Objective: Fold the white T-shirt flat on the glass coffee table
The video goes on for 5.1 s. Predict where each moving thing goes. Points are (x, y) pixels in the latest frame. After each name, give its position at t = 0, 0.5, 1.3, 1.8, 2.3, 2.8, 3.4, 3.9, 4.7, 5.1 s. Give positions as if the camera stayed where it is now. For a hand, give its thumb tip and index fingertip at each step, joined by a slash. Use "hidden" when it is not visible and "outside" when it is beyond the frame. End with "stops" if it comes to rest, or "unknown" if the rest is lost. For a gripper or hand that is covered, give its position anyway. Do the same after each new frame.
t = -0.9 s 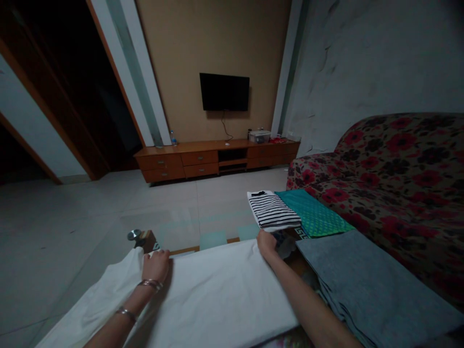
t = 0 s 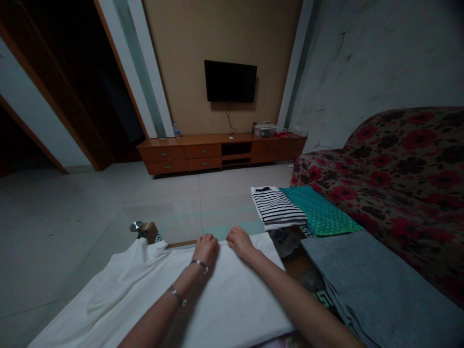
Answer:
white T-shirt: (188, 295) (192, 296) (187, 294) (174, 308) (174, 313) (172, 319) (179, 331) (174, 345) outside outside
left hand: (216, 245)/(217, 248) (214, 241)/(215, 242) (215, 248)/(218, 249) (210, 268)/(208, 251) (178, 283)/(177, 263) (158, 331)/(159, 302) outside outside outside outside
right hand: (230, 243)/(228, 242) (226, 241)/(227, 241) (229, 248)/(227, 248) (240, 256)/(236, 246) (252, 265)/(255, 248) (286, 292)/(284, 274) (285, 337)/(278, 312) (300, 338)/(305, 333) unknown

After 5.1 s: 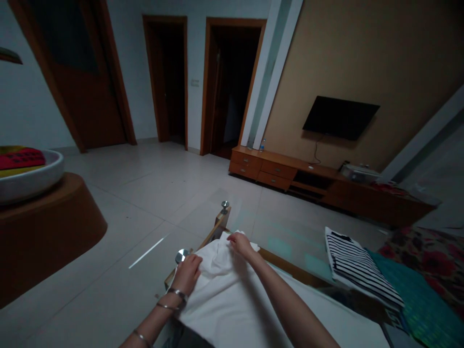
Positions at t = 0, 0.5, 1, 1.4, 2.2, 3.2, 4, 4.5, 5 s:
white T-shirt: (243, 304) (241, 294) (236, 282) (237, 287) (228, 284) (242, 277) (245, 276) (256, 288) (258, 279)
left hand: (197, 269)/(204, 262) (197, 269)/(200, 258) (196, 269)/(200, 257) (197, 270)/(200, 257) (186, 258)/(184, 257) (209, 239)/(208, 236) (209, 234)/(207, 237) (221, 227)/(217, 227) (240, 222)/(238, 219)
right hand: (233, 242)/(228, 241) (248, 233)/(246, 235) (245, 224)/(245, 224) (228, 232)/(228, 232) (220, 234)/(220, 235) (246, 222)/(248, 219) (248, 220)/(249, 221) (260, 235)/(261, 242) (260, 240)/(258, 230)

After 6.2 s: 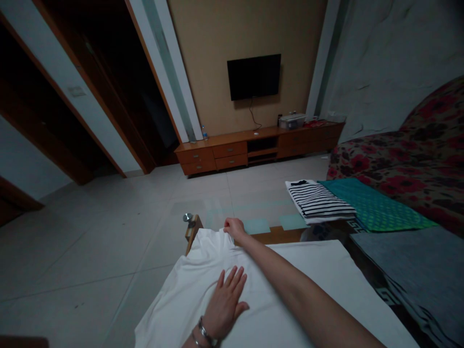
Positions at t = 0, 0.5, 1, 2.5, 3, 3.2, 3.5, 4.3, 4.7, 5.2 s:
white T-shirt: (250, 295) (250, 297) (250, 298) (241, 287) (239, 291) (240, 291) (240, 298) (254, 298) (259, 308) (264, 333)
right hand: (226, 230)/(225, 228) (224, 229)/(224, 230) (223, 245)/(222, 243) (233, 235)/(230, 234) (225, 237)/(222, 237) (222, 247)/(220, 240) (222, 249)/(220, 239) (391, 337)/(410, 332) (398, 330)/(395, 325) (390, 332)/(382, 308)

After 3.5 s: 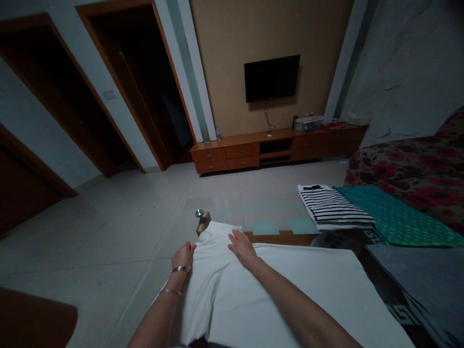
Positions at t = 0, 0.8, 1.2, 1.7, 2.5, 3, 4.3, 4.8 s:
white T-shirt: (246, 294) (260, 295) (265, 305) (269, 328) (262, 329) (263, 321) (270, 320) (268, 316)
right hand: (231, 245)/(230, 236) outside outside/(413, 345) (404, 347)/(398, 324) (375, 345)/(365, 311) (377, 345)/(363, 312) (374, 331)/(365, 305) (373, 326)/(365, 302)

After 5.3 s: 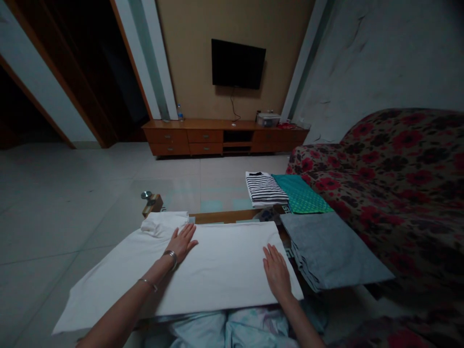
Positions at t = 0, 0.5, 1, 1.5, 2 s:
white T-shirt: (192, 269) (186, 267) (194, 261) (196, 272) (194, 281)
left hand: (195, 241)/(195, 228) (216, 257)/(217, 241) (212, 248)/(212, 235) (190, 256)/(188, 241) (111, 300)/(108, 283)
right hand: (266, 261)/(264, 249) (235, 237)/(234, 228) (238, 237)/(238, 227) (259, 248)/(262, 237) (270, 286)/(267, 269)

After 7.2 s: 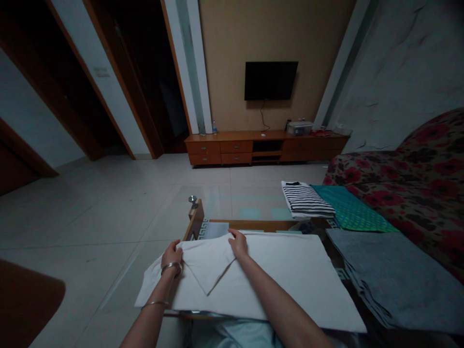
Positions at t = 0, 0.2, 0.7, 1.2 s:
left hand: (180, 249)/(179, 242) (180, 249)/(178, 241) (211, 253)/(210, 240) (209, 268)/(207, 252)
right hand: (232, 240)/(229, 230) (233, 241)/(229, 231) (219, 247)/(217, 240) (228, 252)/(225, 241)

